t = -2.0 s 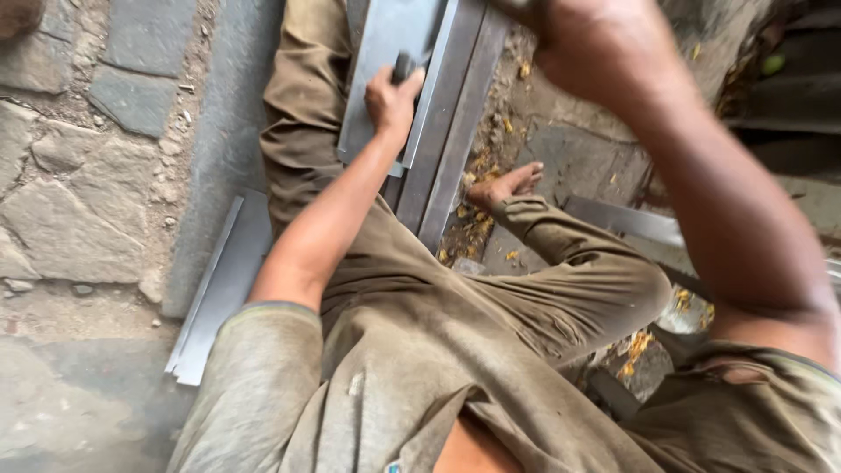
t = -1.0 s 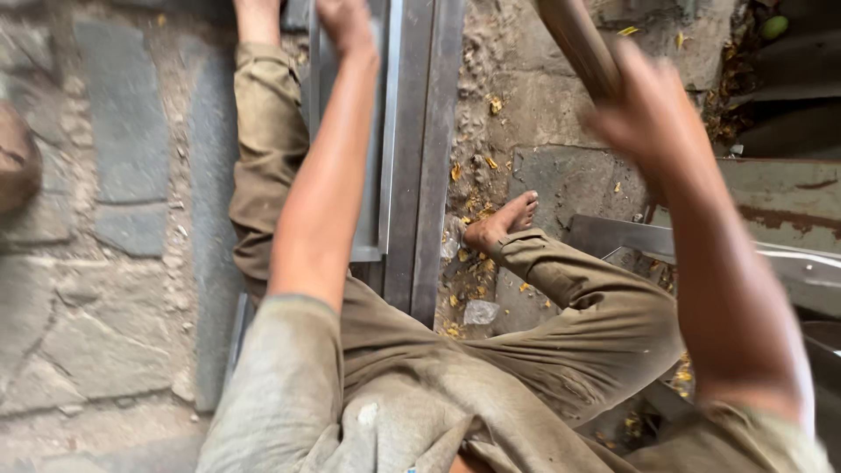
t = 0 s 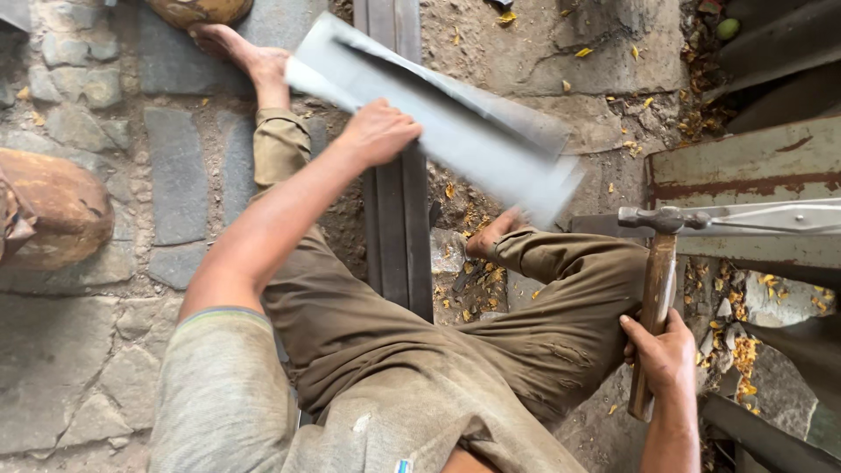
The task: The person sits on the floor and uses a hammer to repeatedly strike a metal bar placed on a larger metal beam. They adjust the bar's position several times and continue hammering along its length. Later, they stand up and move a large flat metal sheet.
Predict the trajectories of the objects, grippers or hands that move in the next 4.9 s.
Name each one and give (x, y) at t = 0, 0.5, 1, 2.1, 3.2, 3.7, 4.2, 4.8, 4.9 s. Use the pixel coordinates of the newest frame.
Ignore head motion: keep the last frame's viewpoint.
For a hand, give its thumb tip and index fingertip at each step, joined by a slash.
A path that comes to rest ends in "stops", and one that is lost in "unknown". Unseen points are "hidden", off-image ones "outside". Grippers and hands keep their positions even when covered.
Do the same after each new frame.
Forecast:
wooden-handled ball-peen hammer: (657, 289) (658, 294) (651, 274) (622, 233) (382, 118) hidden hidden hidden hidden
long folded sheet-metal channel: (434, 118) (394, 133) (332, 151) (366, 163) stops
dented orange metal drum: (46, 210) (46, 210) (46, 210) (46, 210) (46, 210) (46, 210) (46, 210) outside outside
dark steel chisel: hidden hidden hidden (338, 189) (354, 143) hidden hidden (452, 99) (407, 87)
left hand: (402, 135)/(402, 136) (378, 149)/(338, 112) (311, 151)/(304, 141) (347, 191)/(332, 181) (366, 140)/(360, 148) (357, 52)/(351, 62) (356, 50)/(352, 54) (33, 197)/(32, 201) (9, 205)/(11, 212)
right hand: (623, 320)/(638, 316) (623, 319)/(639, 312) (617, 306)/(632, 299) (558, 276)/(578, 262) (363, 121)/(372, 120) unknown

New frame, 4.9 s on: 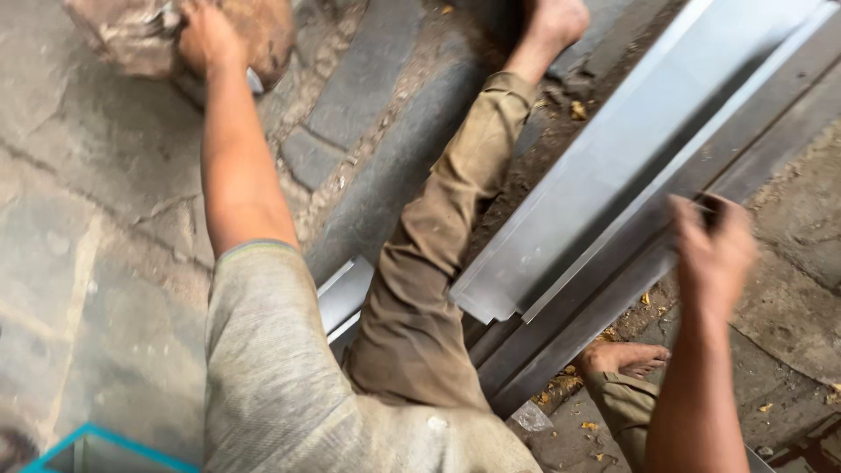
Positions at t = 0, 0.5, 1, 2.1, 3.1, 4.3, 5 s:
long folded sheet-metal channel: (644, 151) (680, 210) (518, 212) (438, 212) (401, 209) (407, 223) (411, 218)
dented orange metal drum: (177, 29) (236, 62) (332, 136) (310, 95) stops
dark steel chisel: (710, 213) (740, 240) hidden hidden hidden hidden hidden
flat steel chisel block: hidden hidden hidden hidden (448, 286) (527, 329) (530, 315)
left hand: (210, 10)/(207, 16) (282, 132)/(262, 103) (301, 217)/(315, 207) (477, 292)/(492, 282) (436, 262)/(445, 260) (515, 341)/(544, 325) (538, 337)/(544, 303)
right hand: (676, 211)/(697, 214) (694, 228)/(703, 218) (521, 265)/(518, 257) (608, 310)/(618, 278) (533, 325)/(553, 292) (521, 331)/(544, 301) (519, 330)/(543, 299)

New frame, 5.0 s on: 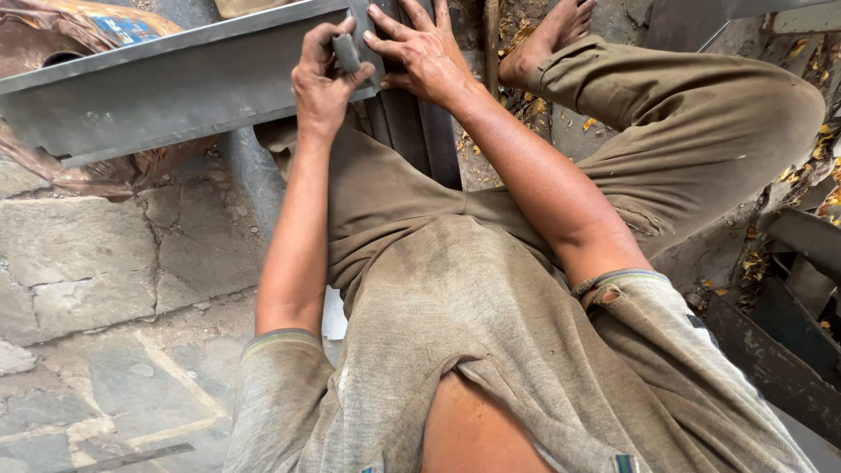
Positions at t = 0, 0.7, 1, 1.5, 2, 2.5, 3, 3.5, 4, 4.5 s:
wooden-handled ball-peen hammer: (491, 39) (491, 39) (486, 40) (501, 57) (529, 129) (455, 130) (691, 158) (470, 144) (483, 183) (483, 183)
long folded sheet-metal channel: (184, 81) (187, 65) (193, 63) (167, 102) (177, 115) (178, 120) (169, 131) (164, 128) (181, 103) (188, 93)
left hand: (375, 66)/(342, 28) (363, 70)/(334, 34) (364, 70)/(336, 32) (363, 61)/(335, 25) (364, 50)/(342, 25) (364, 56)/(338, 19) (369, 59)/(345, 17) (359, 59)/(332, 23) (358, 72)/(340, 38) (362, 67)/(338, 32)
right hand: (386, 87)/(365, 35) (482, 56)/(507, 51) (467, 77)/(490, 65) (491, 32)/(494, 42) (512, 146)/(528, 97) (464, 159)/(474, 106) (827, 86)/(716, 56) (489, 188)/(488, 164) (388, 60)/(414, 58) (381, 54)/(401, 46)

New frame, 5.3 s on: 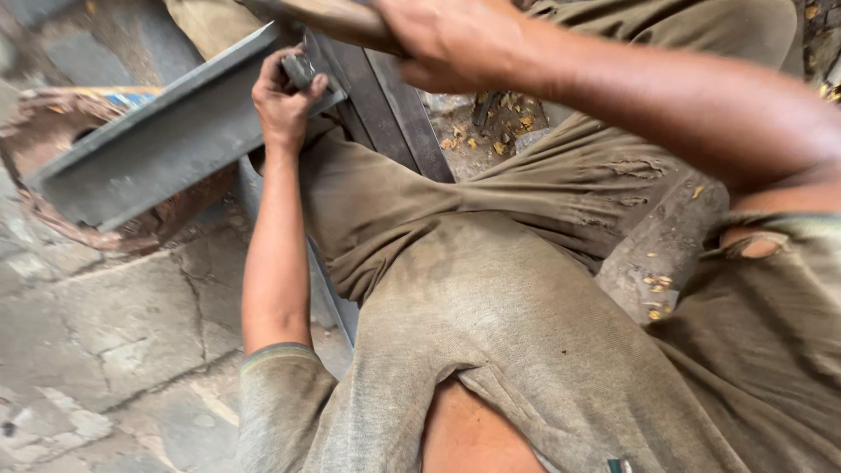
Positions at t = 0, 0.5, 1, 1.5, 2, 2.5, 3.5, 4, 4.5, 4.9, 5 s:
wooden-handled ball-peen hammer: (348, 20) (389, 40) (93, 11) (239, 47) (455, 33) (585, 58) (547, 61) (387, 32) (355, 111) (378, 103) (401, 134)
long folded sheet-metal channel: (184, 129) (190, 143) (171, 152) (183, 149) (180, 134) (199, 131) (201, 126) (238, 191) (301, 240) (304, 233) (313, 234)
flat steel chisel block: (300, 72) (303, 79) (301, 76) (300, 73) (310, 49) (280, 74) (487, 157) stops
left hand: (328, 82)/(302, 54) (332, 81)/(315, 54) (317, 75)/(305, 62) (324, 78)/(301, 46) (329, 68)/(304, 42) (297, 74)/(274, 56) (292, 58)/(258, 37) (231, 181)/(179, 204) (271, 242)/(238, 258) (286, 231)/(247, 248) (286, 229)/(246, 243)
right hand: (406, 62)/(402, 23) (336, 52)/(334, 28) (231, 64)/outside (310, 39)/(290, 18) (449, 80)/(443, 15) (557, 56)/(569, 34) (519, 77)/(524, 45) (411, 79)/(416, 35) (382, 146)/(368, 116) (400, 180)/(375, 152) (401, 180)/(376, 149)

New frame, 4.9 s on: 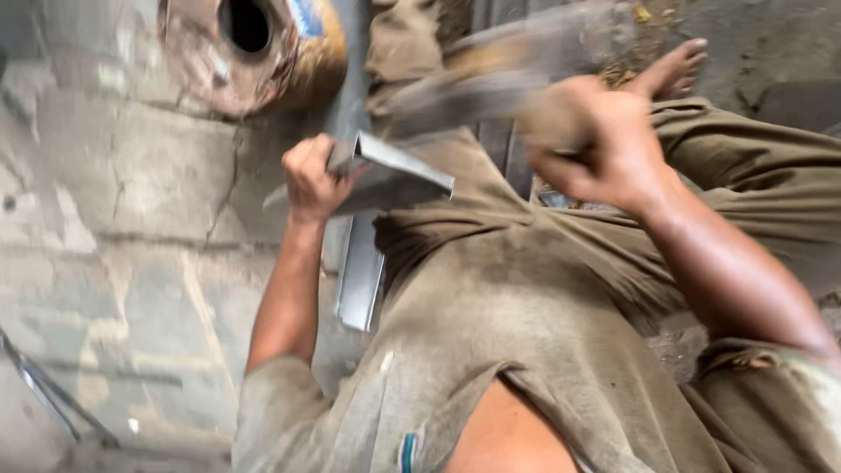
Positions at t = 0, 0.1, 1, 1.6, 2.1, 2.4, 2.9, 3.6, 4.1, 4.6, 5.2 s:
wooden-handled ball-peen hammer: (539, 102) (541, 139) (531, 149) (525, 162) (500, 147) (479, 124) (568, 132) (569, 117) (591, 171) (558, 183) (558, 183)
long folded sheet-metal channel: (388, 177) (394, 182) (378, 169) (397, 175) (403, 163) (403, 167) (393, 165) (370, 110) (312, 15) (351, 14) (401, 13)
left hand: (382, 166)/(340, 161) (383, 164)/(342, 157) (374, 150)/(342, 149) (397, 147)/(357, 144) (396, 138)/(355, 138) (402, 131)/(365, 125) (397, 134)/(355, 137) (404, 68)/(372, 53) (471, 12)/outside unknown
right hand: (510, 178)/(506, 142) (511, 178)/(510, 139) (536, 180)/(546, 152) (541, 189)/(549, 168) (518, 157)/(534, 140) (518, 156)/(528, 132) (559, 158)/(571, 141) (569, 157)/(569, 127) (564, 184)/(572, 171) (571, 159)/(582, 160) (569, 199)/(569, 197)

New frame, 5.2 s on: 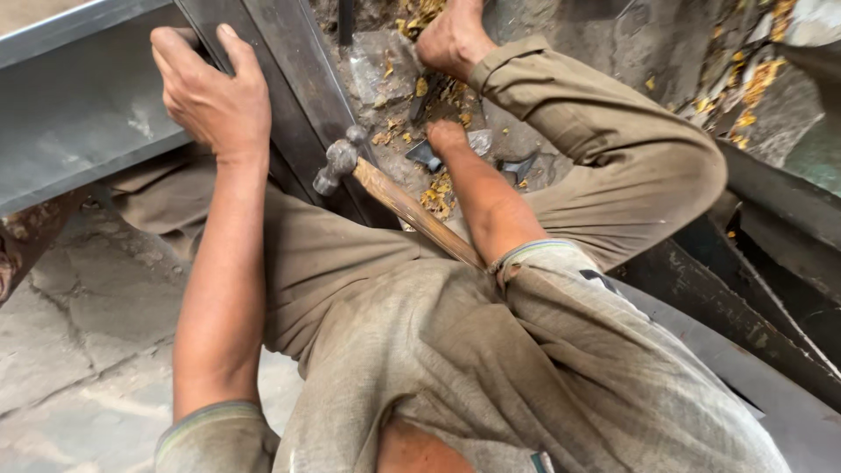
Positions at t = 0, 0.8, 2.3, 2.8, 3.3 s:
wooden-handled ball-peen hammer: (407, 210) (407, 210) outside (117, 72) (75, 192)
long folded sheet-metal channel: (72, 112) outside outside outside outside
wide dark steel chisel: hidden (426, 35) (132, 46) (131, 55) (160, 62)
left hand: (221, 36)/(190, 42) (239, 85)/(151, 62) (158, 28)/(100, 53) (159, 29)/(110, 52) (185, 47)/(129, 69)
right hand: (431, 137)/(430, 133) (426, 50)/(429, 15) (129, 237)/(67, 197) (114, 57)/(104, 42) (107, 164)/(80, 149)

